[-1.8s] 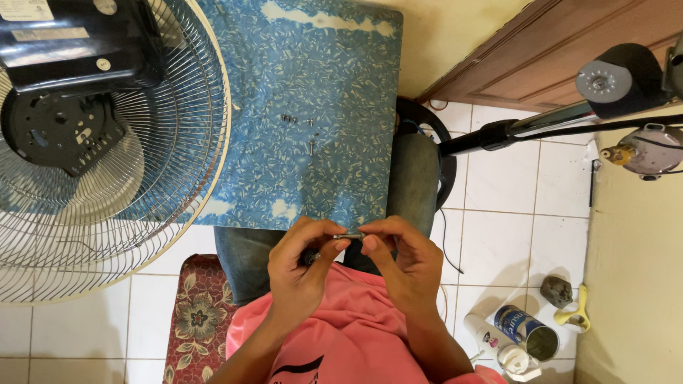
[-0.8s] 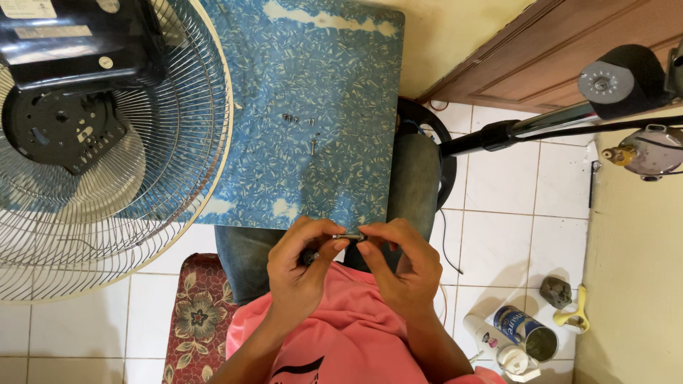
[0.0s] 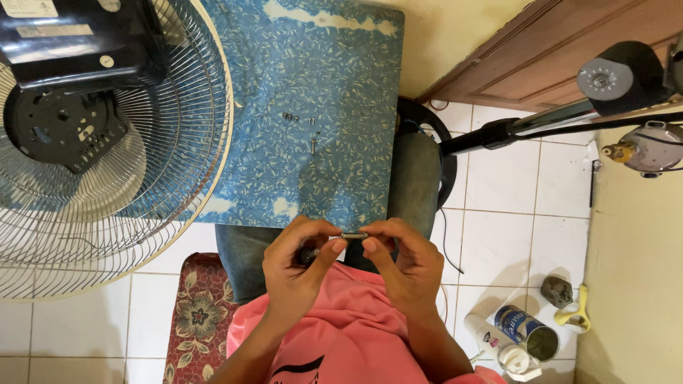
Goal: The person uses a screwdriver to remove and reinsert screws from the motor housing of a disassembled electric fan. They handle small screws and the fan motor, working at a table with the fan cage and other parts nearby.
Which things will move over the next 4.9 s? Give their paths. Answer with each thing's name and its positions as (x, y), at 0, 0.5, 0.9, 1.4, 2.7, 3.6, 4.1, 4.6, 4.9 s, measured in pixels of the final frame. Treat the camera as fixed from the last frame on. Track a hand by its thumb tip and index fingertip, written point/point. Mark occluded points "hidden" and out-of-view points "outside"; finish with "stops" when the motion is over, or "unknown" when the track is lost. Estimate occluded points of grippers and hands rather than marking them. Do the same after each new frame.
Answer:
left hand: (342, 241)/(334, 231) (340, 244)/(335, 228) (338, 239)/(333, 227) (336, 239)/(333, 227) (336, 240)/(334, 221) (331, 234)/(331, 225) stops
right hand: (360, 235)/(361, 220) (358, 234)/(360, 221) (356, 234)/(356, 221) (357, 234)/(358, 216) (349, 235)/(354, 218) stops

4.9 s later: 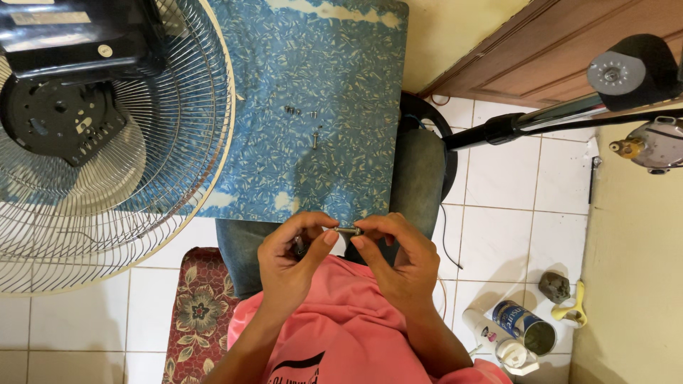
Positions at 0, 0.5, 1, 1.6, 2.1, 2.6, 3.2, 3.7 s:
black-handled screwdriver: (299, 245) (300, 245) (298, 250) (299, 250) (302, 248) (292, 236) (281, 211) (290, 190)
long metal bolt: (347, 229) (347, 230) (345, 231) (346, 229) (347, 228) (334, 211) (316, 186) (321, 165)
left hand: (333, 234)/(330, 223) (336, 239)/(330, 220) (334, 235)/(333, 224) (335, 234)/(334, 223) (336, 233)/(334, 221) (327, 224)/(320, 212) (314, 201)/(312, 194) (317, 183)/(318, 184)
right hand: (349, 231)/(354, 213) (352, 234)/(357, 219) (356, 240)/(361, 227) (355, 240)/(361, 224) (355, 236)/(360, 223) (344, 214)/(345, 200) (311, 187)/(313, 158) (315, 176)/(320, 144)

